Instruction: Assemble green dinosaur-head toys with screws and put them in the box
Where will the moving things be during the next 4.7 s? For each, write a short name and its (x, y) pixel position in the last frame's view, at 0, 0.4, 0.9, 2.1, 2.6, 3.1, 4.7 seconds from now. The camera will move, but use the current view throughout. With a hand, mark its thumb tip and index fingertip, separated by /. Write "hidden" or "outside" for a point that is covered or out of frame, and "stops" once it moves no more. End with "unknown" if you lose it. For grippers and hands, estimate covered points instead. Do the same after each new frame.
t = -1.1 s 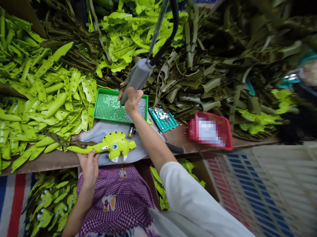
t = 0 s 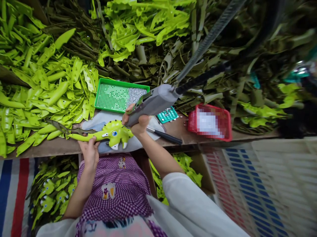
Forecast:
grey electric screwdriver: (151, 104) (152, 95) (118, 62) hidden (148, 90) (120, 61) hidden
green dinosaur-head toy: (115, 134) (116, 135) (115, 134) (109, 140) (113, 136) (115, 135) (106, 135)
right hand: (144, 120)/(129, 113) (143, 106)/(125, 101) (112, 69)/(107, 74) unknown

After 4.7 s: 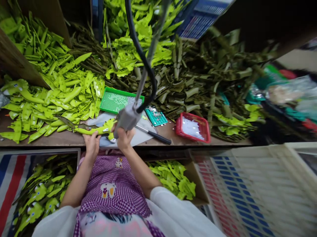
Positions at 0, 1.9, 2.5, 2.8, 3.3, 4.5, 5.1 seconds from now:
green dinosaur-head toy: (109, 128) hidden (102, 130) (90, 125) (97, 129) (105, 132) (109, 135)
long olive plastic blade: hidden (147, 124) (162, 138) (161, 128) (143, 115) (149, 120) (150, 124)

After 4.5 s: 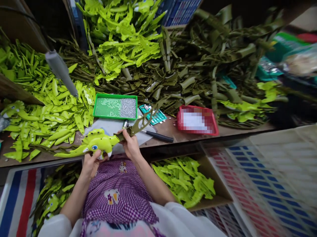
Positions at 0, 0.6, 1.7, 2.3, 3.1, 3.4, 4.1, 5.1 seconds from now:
green dinosaur-head toy: (98, 144) (103, 145) (110, 143) (94, 137) stops
long olive plastic blade: (140, 125) (142, 128) (154, 144) (132, 147) (129, 147) (132, 147) stops
left hand: (100, 151)/(96, 144) (105, 152)/(99, 143) (107, 155)/(103, 145) (106, 144)/(106, 141) (108, 144)/(106, 142) (108, 144)/(106, 144) stops
right hand: (122, 132)/(118, 134) (120, 142)/(120, 137) (122, 145)/(119, 143) (175, 115)/(172, 116) (137, 125)/(134, 124) (107, 127)/(107, 126) (113, 147)/(110, 141) (114, 152)/(108, 143)

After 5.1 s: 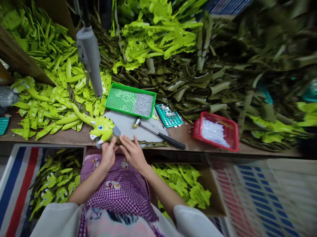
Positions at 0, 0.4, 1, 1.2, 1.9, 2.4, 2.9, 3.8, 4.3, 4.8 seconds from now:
grey electric screwdriver: (91, 61) (101, 56) (135, 70) (140, 70) (169, 72) (132, 126) (120, 135) (137, 70) (185, 100) (157, 116)
long olive plastic blade: (144, 144) (135, 145) (134, 143) (134, 142) (134, 142) (141, 145) (139, 144) (136, 143) (134, 140) (133, 142)
right hand: (122, 147)/(118, 136) (96, 66)/(102, 49) (123, 71)/(123, 79) (127, 71)/(124, 76) (143, 83)/(131, 84) (112, 137)/(104, 128) (102, 141)/(107, 134) (127, 70)/(122, 76) (162, 104)/(146, 101) (149, 123)/(137, 119)

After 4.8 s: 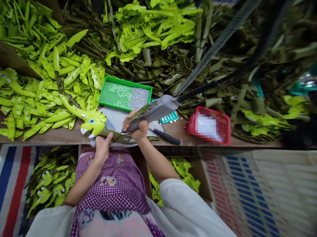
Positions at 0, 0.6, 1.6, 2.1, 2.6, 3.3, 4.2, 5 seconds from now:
grey electric screwdriver: (153, 113) (150, 117) outside stops
green dinosaur-head toy: (93, 122) (93, 122) (88, 128) (81, 133) (84, 137) (92, 124) (94, 119) (96, 122)
long olive plastic blade: (128, 140) (130, 139) (129, 147) (121, 158) (131, 149) (141, 141) (140, 137) (138, 137)
lime green plastic insert: hidden hidden (62, 120) (97, 160) (160, 146) (139, 159) (141, 138) (139, 139)
left hand: (114, 132)/(112, 130) (113, 132)/(111, 131) (62, 120)/(60, 117) (95, 165)/(100, 169) (136, 159)/(149, 148) (117, 142)/(122, 132) (118, 139)/(124, 129) (126, 137)/(125, 136)
right hand: (144, 122)/(131, 116) (139, 126)/(129, 120) (110, 150)/(106, 141) (95, 146)/(91, 149) (152, 143)/(138, 141) (146, 158)/(148, 153) (144, 140)/(145, 136) (144, 144)/(141, 142)

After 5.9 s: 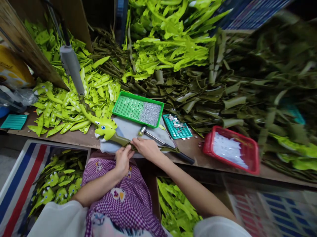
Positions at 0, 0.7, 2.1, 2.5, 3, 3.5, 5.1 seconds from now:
left hand: (133, 145)/(132, 146) (98, 145)/(97, 142) (66, 91)/(66, 93) (74, 90)/(72, 88) (68, 87)/(68, 85) (77, 93)/(78, 92) unknown
right hand: (132, 142)/(135, 144) (110, 130)/(106, 127) (122, 149)/(120, 150) (121, 152)/(119, 152) stops

